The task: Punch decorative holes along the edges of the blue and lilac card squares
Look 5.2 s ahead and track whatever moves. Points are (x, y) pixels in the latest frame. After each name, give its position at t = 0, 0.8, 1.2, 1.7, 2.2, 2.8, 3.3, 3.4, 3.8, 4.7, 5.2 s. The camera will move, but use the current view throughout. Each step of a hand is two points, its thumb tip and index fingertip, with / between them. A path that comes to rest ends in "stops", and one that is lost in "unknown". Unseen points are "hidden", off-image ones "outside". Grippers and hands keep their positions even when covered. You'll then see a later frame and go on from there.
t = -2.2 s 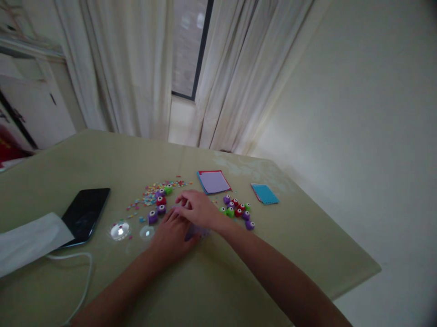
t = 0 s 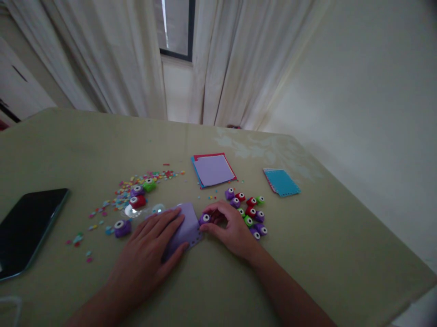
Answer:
lilac card square: (184, 227) (179, 237) (178, 238) (176, 238) (175, 240) (164, 270) (150, 289) (146, 288) (131, 297) (133, 298) (134, 299)
purple craft punch: (206, 220) (203, 225) (200, 223) (196, 228) (197, 229) (197, 229) (198, 226) (199, 226) (198, 226) (217, 204) (217, 204)
purple craft punch: (122, 229) (122, 229) (122, 229) (122, 229) (122, 229) (122, 229) (122, 229) (122, 229) (122, 229) (122, 229) (190, 207)
right hand: (198, 228)/(203, 215) (198, 231)/(198, 219) (201, 227)/(197, 218) (197, 232)/(194, 224) (197, 235)/(195, 225) (195, 234)/(195, 224) (194, 225)/(200, 221) (194, 227)/(204, 220) (192, 226)/(204, 225) (140, 228)/(146, 214) (186, 214)/(186, 202)

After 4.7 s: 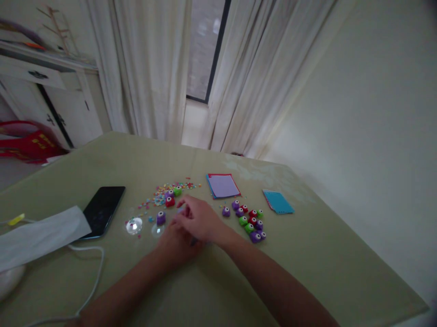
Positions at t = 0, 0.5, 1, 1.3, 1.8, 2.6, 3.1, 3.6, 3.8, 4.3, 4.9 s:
lilac card square: (200, 228) (201, 229) (198, 227) (199, 227) (198, 228) (197, 227) (197, 227) (197, 227) (197, 227) (200, 228) (188, 221)
purple craft punch: (161, 218) (209, 207) (218, 219) (216, 221) (214, 223) (212, 223) (209, 224) (208, 224) (209, 225) (211, 224) hidden
left hand: (204, 234)/(205, 218) (204, 239)/(205, 217) (202, 237)/(202, 216) (203, 236)/(203, 216) (202, 236)/(202, 215) (202, 236)/(201, 214) (202, 237)/(202, 214) (202, 237)/(203, 214) (202, 237)/(203, 214) (209, 211)/(207, 205) (221, 196)/(224, 196)
right hand: (177, 216)/(180, 208) (206, 212)/(207, 204) (216, 224)/(215, 214) (215, 227)/(214, 217) (215, 229)/(212, 219) (213, 229)/(210, 219) (212, 227)/(207, 219) (212, 228)/(207, 220) (212, 229)/(207, 219) (219, 217)/(218, 215) (248, 202)/(245, 213)

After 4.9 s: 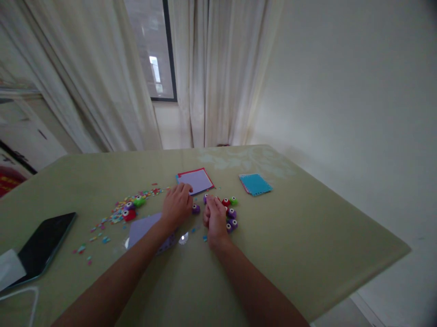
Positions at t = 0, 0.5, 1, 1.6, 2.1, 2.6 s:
lilac card square: (147, 233) (147, 233) (147, 233) (147, 233) (147, 233) (156, 230)
left hand: (187, 195)/(192, 194) (189, 200)/(192, 202) (191, 204)/(191, 207) (195, 208)/(191, 209) (197, 201)/(192, 200) (153, 240)/(159, 224)
right hand: (206, 195)/(211, 206) (198, 198)/(203, 213) (194, 203)/(198, 216) (188, 209)/(195, 221) (189, 205)/(194, 219) (171, 228)/(174, 216)

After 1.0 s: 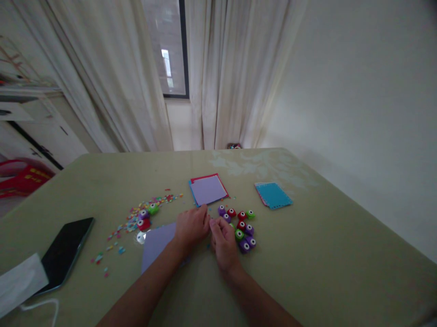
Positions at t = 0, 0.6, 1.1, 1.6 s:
lilac card square: (160, 246) (160, 246) (160, 246) (171, 243)
left hand: (206, 215)/(205, 218) (209, 219)/(205, 220) (212, 212)/(206, 210) (168, 255)/(173, 236)
right hand: (211, 219)/(214, 232) (205, 226)/(211, 239) (206, 222)/(211, 236) (186, 244)/(189, 231)

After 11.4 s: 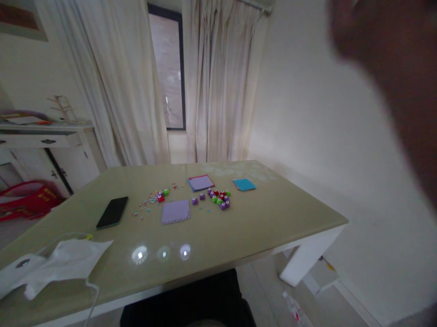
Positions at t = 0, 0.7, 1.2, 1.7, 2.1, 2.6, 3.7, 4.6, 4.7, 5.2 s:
lilac card square: (175, 212) (175, 212) (180, 210) (185, 207) (185, 209) (185, 208) (184, 202) stops
red craft punch: (161, 199) (162, 197) (190, 198) (195, 204) (197, 201) (197, 202) (196, 198) (197, 195) (196, 196) (194, 201)

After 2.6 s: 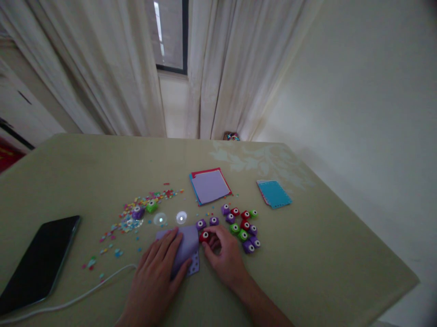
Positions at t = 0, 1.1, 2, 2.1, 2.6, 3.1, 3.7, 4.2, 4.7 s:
red craft punch: (204, 237) (204, 241) (208, 242) (207, 243) (201, 247) stops
left hand: (185, 258)/(183, 235) (180, 254)/(182, 238) (176, 255)/(183, 244) (175, 254)/(182, 244) (178, 254)/(184, 243) (184, 259)/(191, 248) stops
right hand: (206, 243)/(202, 233) (203, 249)/(202, 238) (208, 248)/(206, 236) (207, 250)/(205, 238) (201, 254)/(197, 244) (201, 249)/(195, 241) (205, 246)/(198, 240) stops

